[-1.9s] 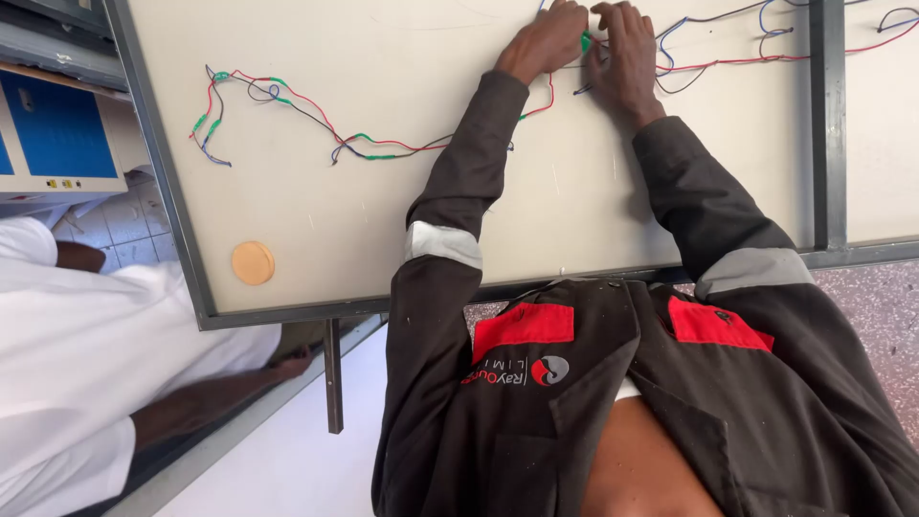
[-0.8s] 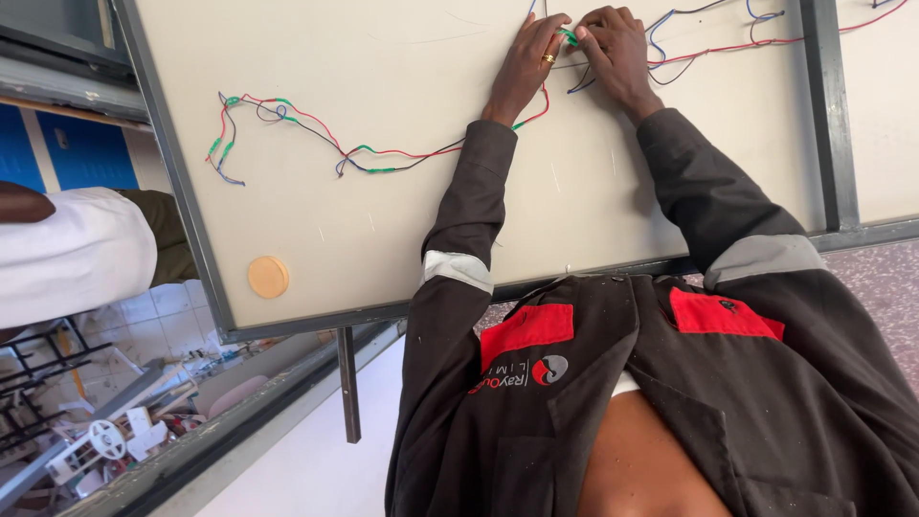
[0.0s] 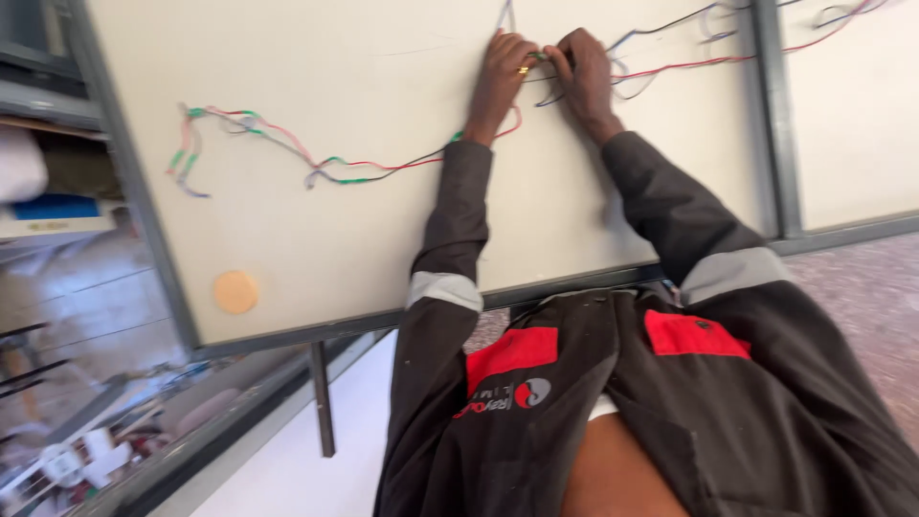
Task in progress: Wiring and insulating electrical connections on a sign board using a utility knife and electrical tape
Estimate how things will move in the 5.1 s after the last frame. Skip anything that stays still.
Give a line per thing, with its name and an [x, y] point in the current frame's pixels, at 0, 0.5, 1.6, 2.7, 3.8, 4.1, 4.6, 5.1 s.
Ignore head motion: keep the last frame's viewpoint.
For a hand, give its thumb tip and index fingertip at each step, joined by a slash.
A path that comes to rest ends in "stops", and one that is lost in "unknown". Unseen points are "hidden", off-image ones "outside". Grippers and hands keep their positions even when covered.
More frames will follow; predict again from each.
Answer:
green tape strip: hidden hidden outside hidden outside outside outside [881, 130]
red, black and blue wire harness: [546, 72] [544, 69] [620, 79] stops
left hand: [543, 57]/[539, 57] [517, 71]/[543, 48] outside outside outside outside outside [834, 108]/[842, 115]
right hand: [545, 44]/[558, 55] [705, 81]/[716, 87] outside outside outside outside outside [905, 124]/[914, 129]

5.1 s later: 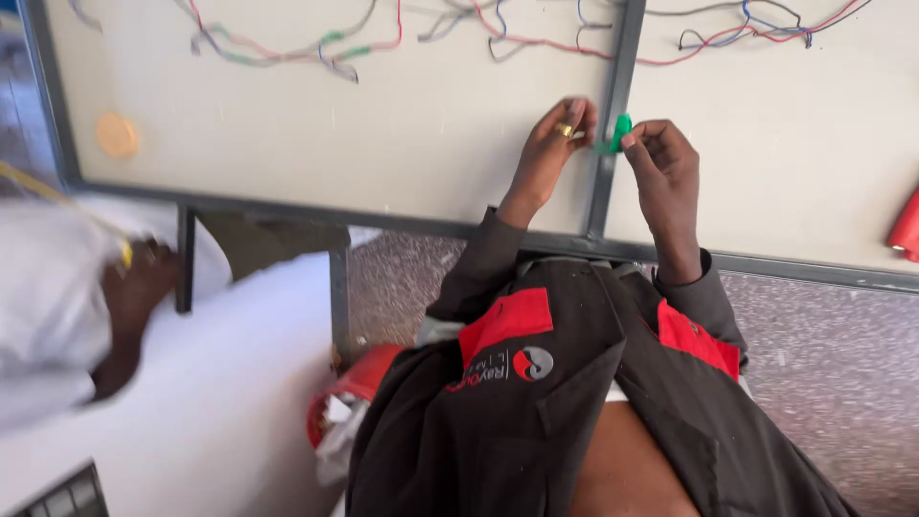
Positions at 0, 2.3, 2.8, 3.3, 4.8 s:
green tape strip: [617, 136] [499, 58] [489, 43] [477, 27] [498, 21]
red, black and blue wire harness: [467, 14] hidden hidden hidden outside
right hand: [623, 134]/[628, 141] [507, 31]/[490, 46] [547, 17]/[528, 30] [468, 31]/[488, 15] outside

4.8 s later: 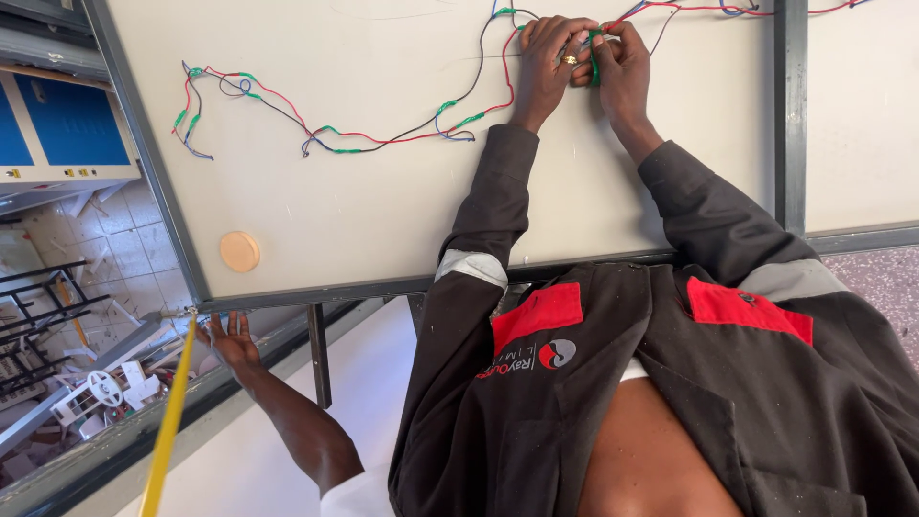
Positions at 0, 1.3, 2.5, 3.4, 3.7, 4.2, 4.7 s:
green tape strip: [595, 55] [601, 3] [604, 39] [609, 4] [610, 5] [598, 21] [597, 48]
red, black and blue wire harness: [610, 29] [604, 33] [609, 9] [613, 13] [613, 15] [607, 33] [598, 29]
left hand: [580, 33]/[596, 30] [587, 36]/[597, 35] [585, 13]/[607, 11] [594, 19]/[589, 15] [585, 23]/[609, 10] [575, 46]/[596, 33] [589, 29]/[597, 30]
right hand: [595, 33]/[594, 34] outside [620, 54]/[618, 43] unknown

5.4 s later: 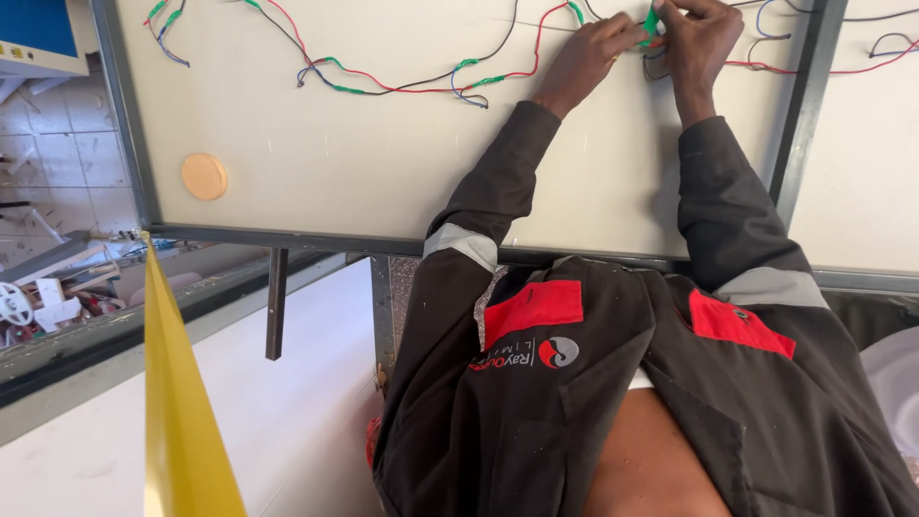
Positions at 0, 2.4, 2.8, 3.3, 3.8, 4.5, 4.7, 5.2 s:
green tape strip: [649, 26] [621, 24] [620, 23] [643, 21] [627, 35] [637, 27] [629, 26] [627, 29]
red, black and blue wire harness: [646, 43] [630, 28] [626, 27] [643, 18] [635, 21] [641, 22] [636, 19] [629, 26]
left hand: [607, 50]/[643, 39] [604, 37]/[607, 35] [602, 22]/[615, 23] [630, 26]/[642, 21] [605, 38]/[622, 34] [614, 28]/[645, 20] [604, 26]/[623, 27] [598, 38]/[611, 35]
right hand: outside/[660, 14] [654, 5]/[657, 13] [614, 26]/[628, 30] outside/[647, 13] [644, 34]/[645, 8] [647, 5]/[644, 12] [653, 4]/outside [632, 25]/[636, 38]

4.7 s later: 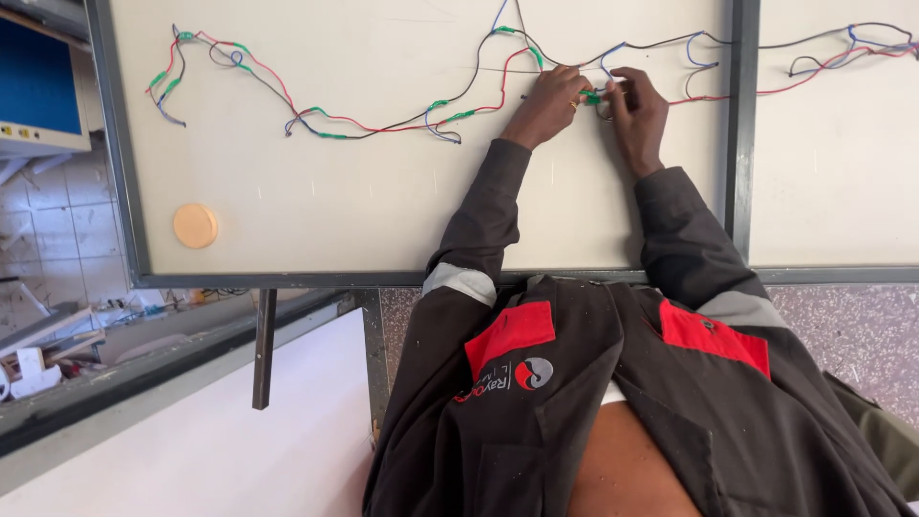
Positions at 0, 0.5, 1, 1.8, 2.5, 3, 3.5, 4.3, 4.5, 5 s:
electrical tape roll with printed label: hidden hidden hidden hidden hidden hidden hidden outside [905, 131] [916, 164]
green tape strip: [592, 98] [591, 100] [584, 102] [572, 105] [561, 115] [553, 123] stops
red, black and blue wire harness: [597, 92] [592, 98] [587, 95] [583, 109] [570, 108] [557, 111] [556, 104] [572, 131] stops
left hand: [571, 99]/[587, 98] [567, 108]/[577, 105] [582, 95]/[572, 106] [577, 109]/[578, 110] [554, 104]/[560, 112] [547, 95]/[552, 104] [544, 84]/[547, 99] [869, 154]/[870, 122] [878, 172]/[906, 118] outside
right hand: [609, 80]/[612, 73] [594, 97]/[599, 106] [589, 92]/[591, 102] [589, 113]/[588, 126] [659, 108]/[655, 103] unknown

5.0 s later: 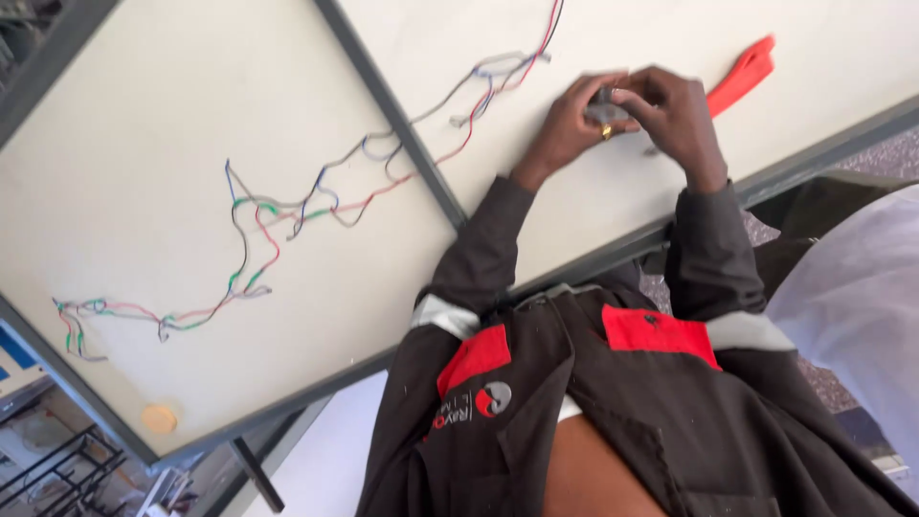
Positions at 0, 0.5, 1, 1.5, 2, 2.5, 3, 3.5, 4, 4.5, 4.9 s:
electrical tape roll with printed label: [606, 106] [697, 65] [721, 59] [731, 70] [785, 101] [790, 145] [726, 104] [702, 87] [676, 80] [618, 104] [604, 104]
green tape strip: [839, 4] [839, 4] [846, 4] [855, 2] [875, 1] outside [702, 75] [733, 78] [701, 75] [646, 84] [641, 85]
left hand: [637, 129]/[626, 73] [724, 64]/[706, 43] [745, 51]/[741, 52] [757, 57]/[753, 61] [822, 58]/[824, 80] [851, 103]/[833, 149] [722, 39]/[752, 70] [707, 40]/[721, 44] [699, 48]/[684, 42] [631, 69]/[623, 57] [637, 79]/[614, 67]
right hand: [610, 94]/[619, 92] [807, 0]/[802, 54] [810, 11]/[801, 35] outside/[903, 4] outside outside [759, 51]/[776, 61] [811, 54]/[847, 73] [776, 59]/[810, 79] [734, 70]/[731, 77] [714, 74]/[733, 67]

